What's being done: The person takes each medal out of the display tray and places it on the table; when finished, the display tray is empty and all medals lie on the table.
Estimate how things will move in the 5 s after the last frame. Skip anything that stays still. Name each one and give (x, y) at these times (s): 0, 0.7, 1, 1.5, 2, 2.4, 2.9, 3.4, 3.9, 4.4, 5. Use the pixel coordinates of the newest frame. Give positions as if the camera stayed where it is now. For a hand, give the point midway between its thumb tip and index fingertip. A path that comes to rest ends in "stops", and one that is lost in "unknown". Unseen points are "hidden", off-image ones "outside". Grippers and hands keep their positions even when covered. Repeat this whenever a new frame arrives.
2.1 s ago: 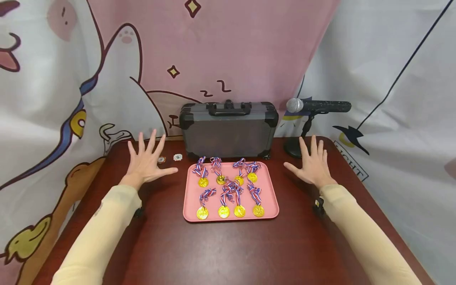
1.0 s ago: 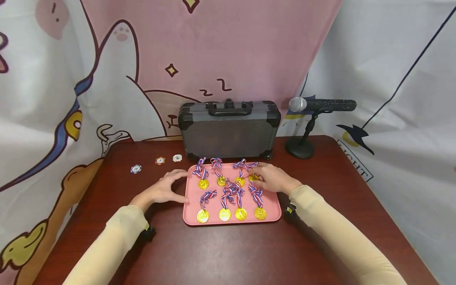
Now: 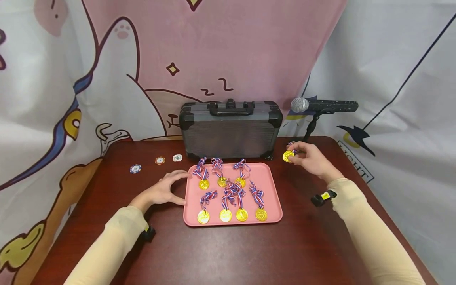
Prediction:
gold medal with striped ribbon: (288, 157) (280, 173) stops
gold medal with striped ribbon: (241, 182) (241, 182) (241, 182) (241, 182) (239, 181) (240, 181) (248, 170) (296, 150) (300, 171) (295, 173) (294, 175)
right hand: (293, 156) (284, 172) (284, 171) (271, 168) (243, 183) (244, 184) (252, 170) (301, 149) (305, 169) (299, 173) (295, 163)

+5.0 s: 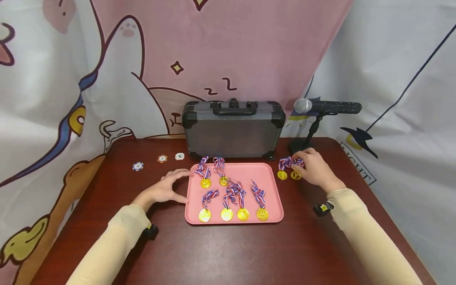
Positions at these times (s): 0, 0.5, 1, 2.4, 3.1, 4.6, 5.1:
gold medal with striped ribbon: (224, 181) (224, 181) (224, 180) (281, 154) (313, 173) stops
right hand: (297, 163) (241, 173) (222, 179) (284, 149) (317, 171) (261, 165) (215, 176)

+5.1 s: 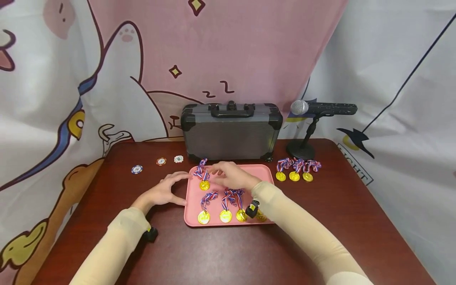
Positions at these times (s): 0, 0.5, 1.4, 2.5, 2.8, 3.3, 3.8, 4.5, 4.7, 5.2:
gold medal with striped ribbon: (204, 185) (205, 184) (212, 175) (312, 152) (333, 160) (322, 177) stops
right hand: (214, 177) (206, 185) (212, 175) (315, 149) (335, 158) (327, 176) (325, 173) (278, 191) (269, 201) (263, 214)

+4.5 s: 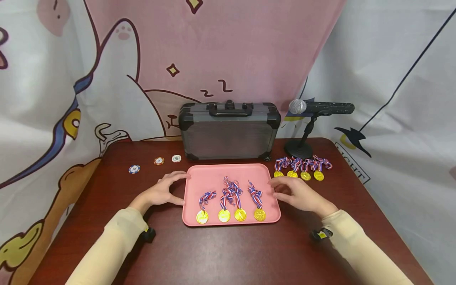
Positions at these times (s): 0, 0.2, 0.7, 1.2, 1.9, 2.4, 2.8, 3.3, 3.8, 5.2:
gold medal with striped ribbon: (259, 215) (259, 215) (260, 215) (261, 214) (270, 201) (287, 196) (287, 200) (285, 200) (289, 198) (289, 198)
right hand: (277, 190) (267, 200) (262, 213) (263, 216) (270, 199) (288, 195) (288, 199) (286, 196) (253, 204) (243, 217)

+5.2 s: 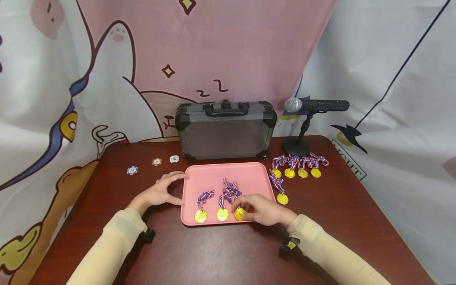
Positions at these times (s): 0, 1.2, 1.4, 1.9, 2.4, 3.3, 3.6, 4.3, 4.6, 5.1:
gold medal with striped ribbon: (240, 214) (295, 182) (298, 182) (299, 178) (297, 194) stops
right hand: (241, 215) (296, 181) (299, 180) (300, 176) (301, 196) (282, 186) (251, 201) (228, 217) stops

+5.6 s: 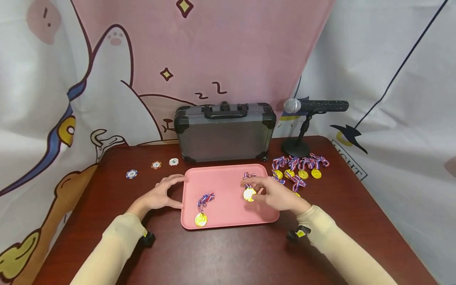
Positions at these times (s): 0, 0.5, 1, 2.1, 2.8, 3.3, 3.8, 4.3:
gold medal with striped ribbon: (249, 194) (300, 172) (309, 192) (308, 197) stops
right hand: (251, 193) (301, 169) (312, 192) (312, 190) (249, 196) (210, 217) (203, 219) (208, 223)

